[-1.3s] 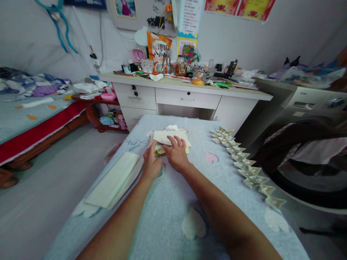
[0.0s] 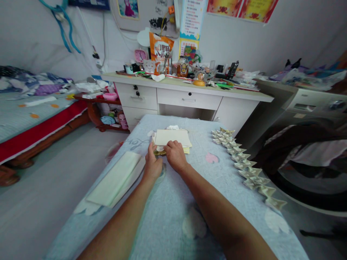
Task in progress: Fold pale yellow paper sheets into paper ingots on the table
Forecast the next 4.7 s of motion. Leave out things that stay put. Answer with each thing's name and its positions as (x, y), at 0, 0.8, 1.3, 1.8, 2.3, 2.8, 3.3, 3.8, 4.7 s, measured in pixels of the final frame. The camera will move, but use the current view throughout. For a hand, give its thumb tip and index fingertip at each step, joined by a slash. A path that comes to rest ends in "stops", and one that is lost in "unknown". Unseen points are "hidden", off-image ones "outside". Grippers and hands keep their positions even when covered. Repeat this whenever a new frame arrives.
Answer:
pale yellow paper sheet with handwriting: hidden (169, 154) (180, 156) (190, 176) (188, 179) (187, 174) (190, 174) (185, 185) (183, 179)
left hand: (159, 160)/(153, 143) (160, 158)/(164, 153) (171, 165)/(176, 163) (179, 179)/(183, 171) (173, 190)/(185, 183) (178, 185)/(182, 188) (180, 182)/(184, 177) (172, 192)/(176, 194) (173, 184)/(172, 164)
right hand: (165, 150)/(165, 151) (181, 160)/(174, 156) (193, 160)/(184, 154) (198, 180)/(193, 172) (199, 190)/(191, 181) (203, 189)/(194, 186) (199, 178)/(196, 178) (198, 192)/(198, 190) (193, 181)/(196, 165)

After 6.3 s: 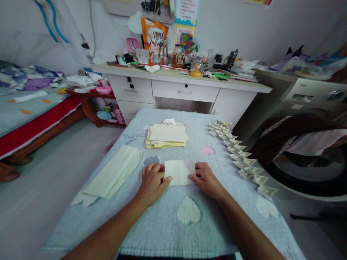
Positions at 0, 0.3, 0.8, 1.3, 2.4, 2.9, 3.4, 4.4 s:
left hand: (171, 177)/(168, 181) (169, 178)/(163, 184) (170, 179)/(177, 167) (179, 196)/(186, 178) (178, 195)/(186, 177) (179, 195)/(185, 177) stops

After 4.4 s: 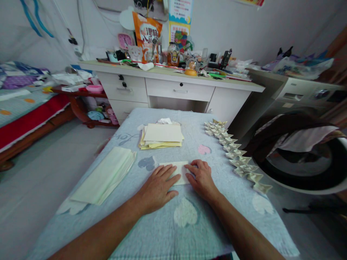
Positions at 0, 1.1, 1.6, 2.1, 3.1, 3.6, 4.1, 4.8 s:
pale yellow paper sheet with handwriting: (177, 173) (177, 173) (176, 173) (177, 176) (178, 178) stops
left hand: (176, 194)/(182, 177) (174, 172)/(176, 173) (177, 169)/(174, 163) (178, 170)/(179, 164) (175, 167)/(173, 170) stops
right hand: (188, 174)/(184, 166) (187, 174)/(184, 166) (188, 174)/(184, 166) (189, 166)/(191, 159) (191, 165)/(193, 169) stops

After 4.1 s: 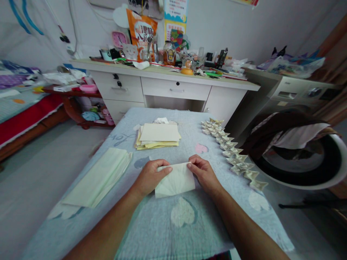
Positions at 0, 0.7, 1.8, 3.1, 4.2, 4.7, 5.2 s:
pale yellow paper sheet with handwriting: (175, 180) (175, 180) (176, 176) (175, 172) (179, 171) (179, 171) (176, 169)
left hand: (172, 167)/(170, 172) (172, 168)/(170, 172) (172, 167)/(169, 168) (168, 164)/(165, 164) (177, 178)/(180, 166) (177, 180)/(184, 172) (178, 183)/(185, 172)
right hand: (188, 164)/(190, 167) (188, 164)/(190, 168) (188, 163)/(188, 165) (188, 160)/(188, 162) (188, 161)/(190, 159) (188, 160)/(190, 158) (186, 169)/(180, 166)

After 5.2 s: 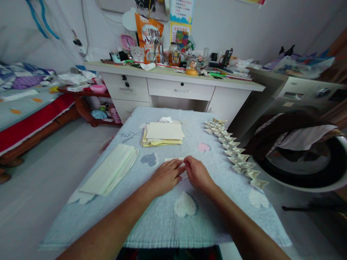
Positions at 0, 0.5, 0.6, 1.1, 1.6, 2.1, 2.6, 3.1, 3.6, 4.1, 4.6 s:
pale yellow paper sheet with handwriting: (179, 165) (180, 166) (178, 166) (180, 167) (181, 167) (180, 168) (177, 167) (180, 170) (181, 157) (180, 158) (178, 158)
left hand: (181, 179)/(188, 169) (173, 178)/(177, 160) (170, 178)/(174, 159) (169, 178)/(173, 159) (169, 177)/(173, 160) (169, 177)/(173, 161) (170, 174)/(172, 161) (170, 175)/(166, 153) (178, 163)/(177, 158) (173, 161)/(168, 151) (173, 161)/(164, 148)
right hand: (189, 166)/(183, 163) (182, 175)/(185, 165) (179, 176)/(185, 165) (187, 175)/(194, 157) (197, 171)/(202, 154) (194, 165)/(196, 155) (185, 161)/(186, 152) (187, 162)/(187, 160) (192, 154)/(195, 155) (192, 156)/(193, 151) (190, 170)/(185, 162)

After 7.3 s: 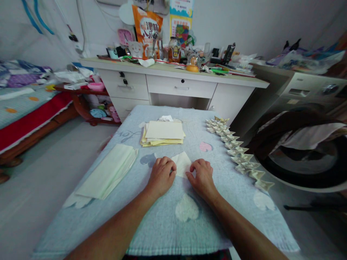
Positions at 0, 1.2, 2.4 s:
left hand: (174, 171)/(176, 171) (176, 172)/(175, 170) (174, 172)/(171, 147)
right hand: (188, 173)/(190, 171) (181, 174)/(186, 166) (187, 166)/(186, 162)

